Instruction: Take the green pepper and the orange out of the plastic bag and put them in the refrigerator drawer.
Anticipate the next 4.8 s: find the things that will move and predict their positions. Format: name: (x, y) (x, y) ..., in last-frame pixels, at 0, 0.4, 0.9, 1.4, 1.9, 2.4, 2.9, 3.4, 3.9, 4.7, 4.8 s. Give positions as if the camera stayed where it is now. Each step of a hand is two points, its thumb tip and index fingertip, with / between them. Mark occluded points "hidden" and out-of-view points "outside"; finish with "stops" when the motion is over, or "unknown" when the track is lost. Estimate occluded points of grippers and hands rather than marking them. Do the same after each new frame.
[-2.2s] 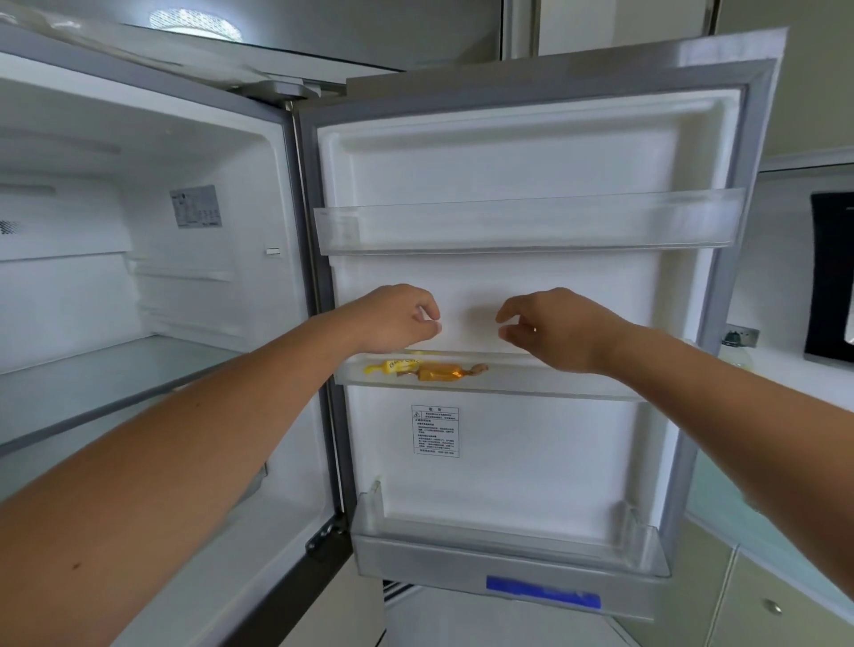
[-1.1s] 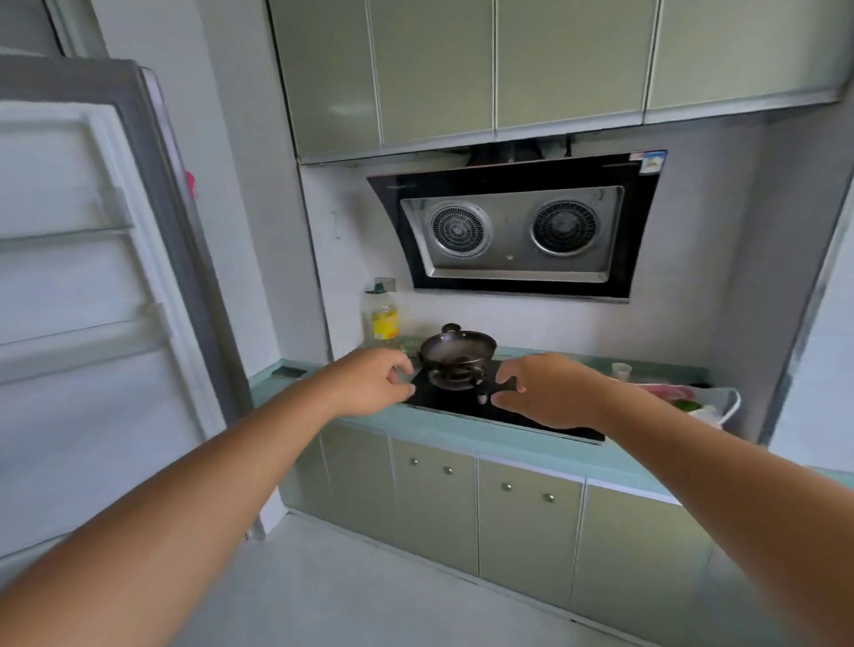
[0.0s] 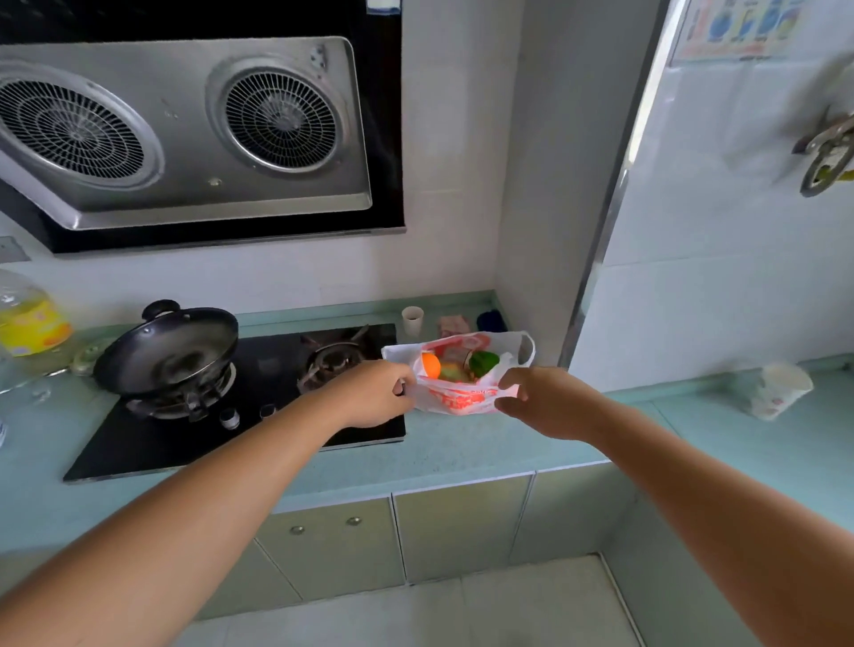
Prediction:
orange: (430, 364) (430, 364) (430, 364) (430, 364) (445, 347) (416, 340) (420, 327) (393, 339) (251, 567) hidden hidden
green bell pepper: (483, 363) (483, 363) (483, 363) (483, 363) (478, 359) (479, 368) (464, 338) (443, 330) (314, 468) hidden hidden
left hand: (413, 398)/(414, 391) (448, 350)/(453, 349) (449, 349)/(447, 339) (430, 373)/(442, 360) (449, 353)/(451, 337) (426, 344)/(425, 327) (430, 332)/(427, 316) (408, 341)/(397, 323) (281, 554)/(247, 539) unknown
right hand: (499, 399)/(499, 386) (499, 348)/(496, 345) (496, 342)/(494, 341) (486, 345)/(486, 348) (478, 348)/(476, 343) (479, 377)/(471, 349) (455, 346)/(460, 314) (443, 340)/(438, 309) (333, 491)/(302, 460) unknown

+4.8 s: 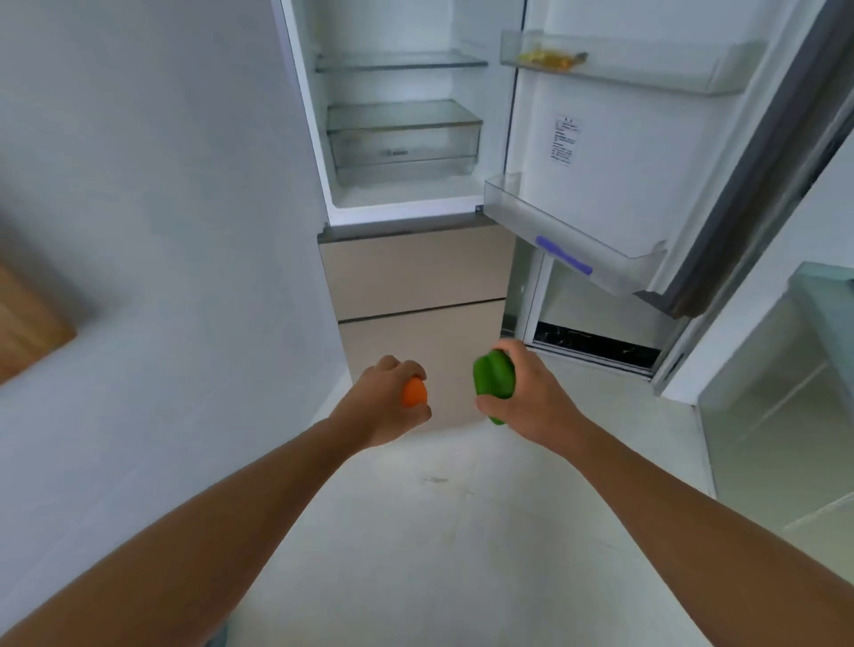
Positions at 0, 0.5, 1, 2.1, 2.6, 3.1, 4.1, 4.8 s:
orange: (412, 392) (409, 289) (399, 209) (377, 110) (372, 109) (363, 102) stops
green bell pepper: (494, 378) (451, 266) (433, 188) (410, 101) (418, 108) (418, 111) (437, 128) (434, 123)
clear plastic refrigerator drawer: (406, 149) (406, 149) (406, 149) (406, 149) (406, 149) (406, 149) (404, 163) (412, 180)
left hand: (429, 409)/(427, 375) (423, 297)/(418, 271) (410, 211)/(405, 197) (384, 113)/(375, 91) (380, 114)/(368, 90) (380, 123)/(367, 95) (391, 175)/(395, 175) (397, 195)/(395, 195)
right hand: (474, 400)/(488, 353) (437, 280)/(447, 243) (425, 199)/(430, 170) (400, 115)/(407, 81) (406, 119)/(417, 88) (407, 120)/(418, 89) (425, 137)/(433, 106) (423, 134)/(432, 100)

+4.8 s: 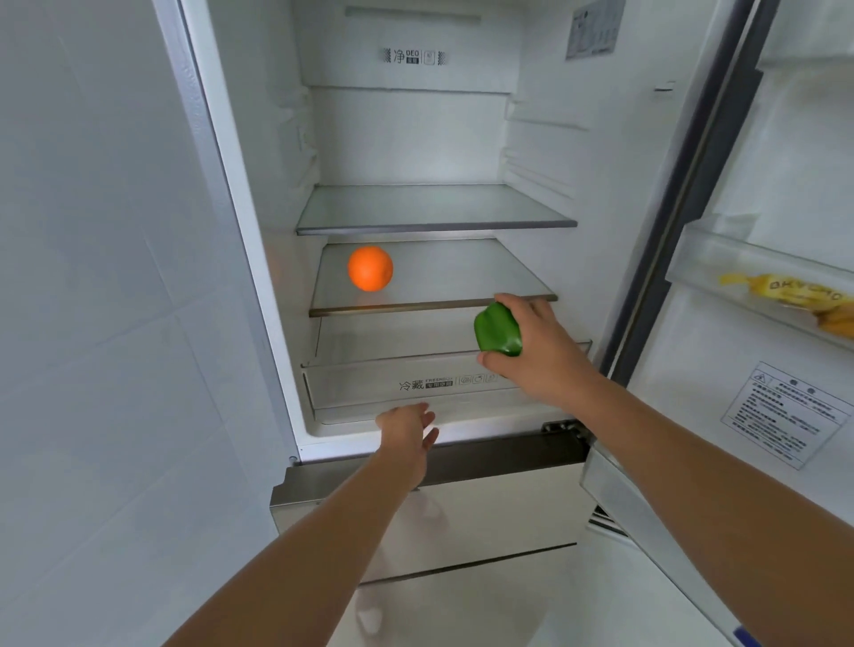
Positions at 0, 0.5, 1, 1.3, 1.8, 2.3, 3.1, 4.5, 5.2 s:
orange: (370, 268) (370, 268) (370, 268) (370, 268) (386, 268) (376, 387) (348, 404) stops
green bell pepper: (498, 331) (510, 336) (508, 312) (512, 308) (511, 306) (464, 306) (406, 373) (424, 402) (424, 402)
clear plastic refrigerator drawer: (443, 382) (450, 400) stops
left hand: (418, 418)/(414, 408) (412, 433)/(433, 416) (418, 336)/(402, 306) (406, 293)/(377, 254) (396, 287)/(387, 249) (386, 399)/(397, 368) (377, 359)/(379, 332) (467, 465)/(457, 417) outside
right hand: (478, 355)/(496, 293) (486, 357)/(508, 291) (485, 334)/(509, 269) (489, 329)/(514, 267) (489, 326)/(514, 274) (445, 327)/(465, 275) (410, 398)/(401, 367) (558, 501)/(557, 445) outside

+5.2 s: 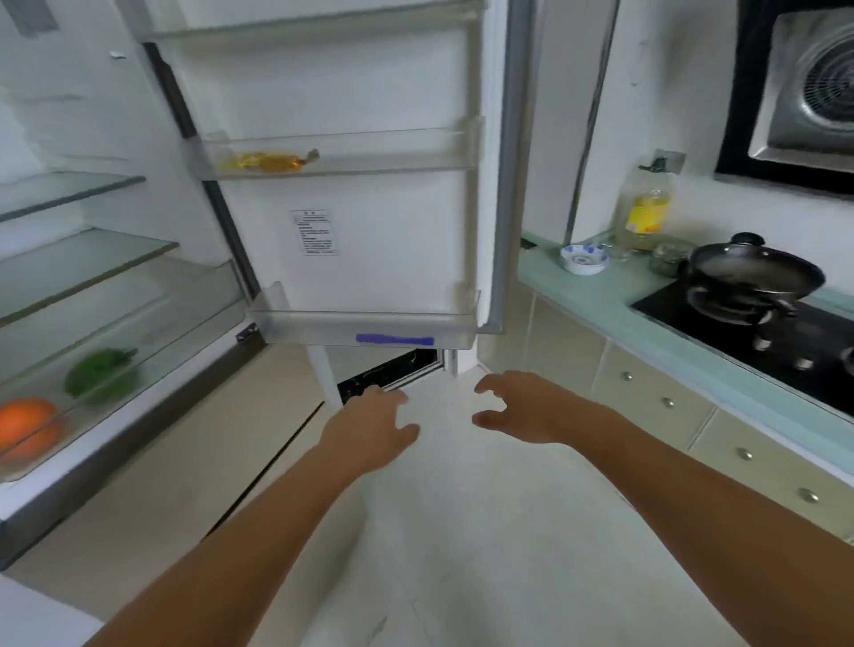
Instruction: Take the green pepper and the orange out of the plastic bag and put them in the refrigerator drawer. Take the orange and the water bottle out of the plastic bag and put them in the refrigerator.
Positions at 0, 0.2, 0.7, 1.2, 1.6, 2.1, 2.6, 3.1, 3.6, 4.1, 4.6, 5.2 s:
left hand: (419, 422)/(407, 391) (554, 420)/(536, 389) outside outside outside outside outside outside outside outside outside outside
right hand: (471, 415)/(475, 389) (603, 430)/(602, 402) outside outside outside outside outside outside outside outside outside outside

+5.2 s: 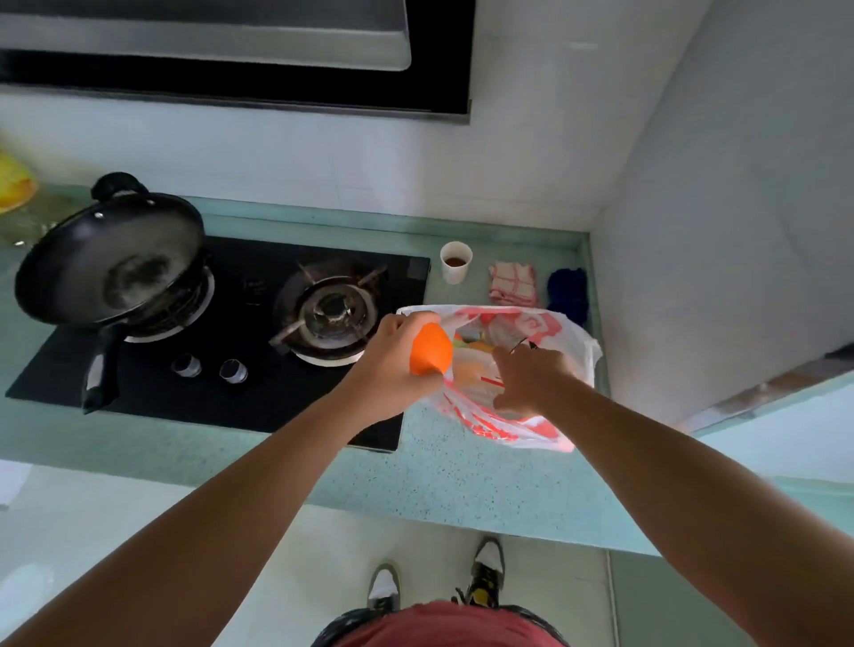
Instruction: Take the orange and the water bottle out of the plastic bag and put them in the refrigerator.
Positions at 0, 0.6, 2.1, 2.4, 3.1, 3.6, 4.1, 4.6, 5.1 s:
orange: (430, 350) (458, 344) hidden hidden hidden hidden hidden hidden hidden
clear water bottle with red cap: (480, 375) (548, 347) hidden hidden hidden hidden hidden hidden hidden
left hand: (440, 374)/(441, 315) (469, 369)/(475, 304) unknown
right hand: (491, 400)/(498, 353) (534, 371)/(574, 343) unknown

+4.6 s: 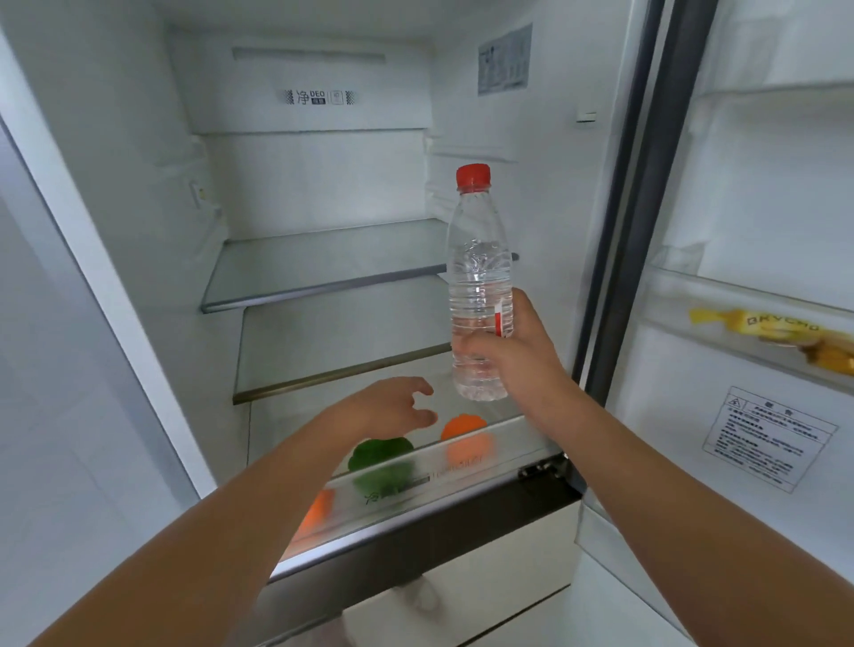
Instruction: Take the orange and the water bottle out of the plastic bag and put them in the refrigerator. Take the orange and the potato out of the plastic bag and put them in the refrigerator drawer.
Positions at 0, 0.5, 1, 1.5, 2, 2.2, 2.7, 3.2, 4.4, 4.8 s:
clear water bottle with red cap: (479, 285) (377, 193) (269, 165) (226, 182) (223, 182) (224, 182) (224, 182) hidden hidden hidden
left hand: (438, 414)/(432, 390) (358, 360)/(349, 325) (300, 345)/(281, 312) (283, 358)/(264, 340) (286, 359)/(270, 336) (301, 350)/(287, 319) (444, 379)/(442, 352) (716, 573)/(704, 510) unknown
right hand: (455, 343)/(475, 298) (357, 237)/(378, 216) (253, 197)/(286, 184) (211, 219)/(242, 197) (227, 231)/(275, 195) (286, 248)/(299, 228) (479, 355)/(483, 342) outside unknown

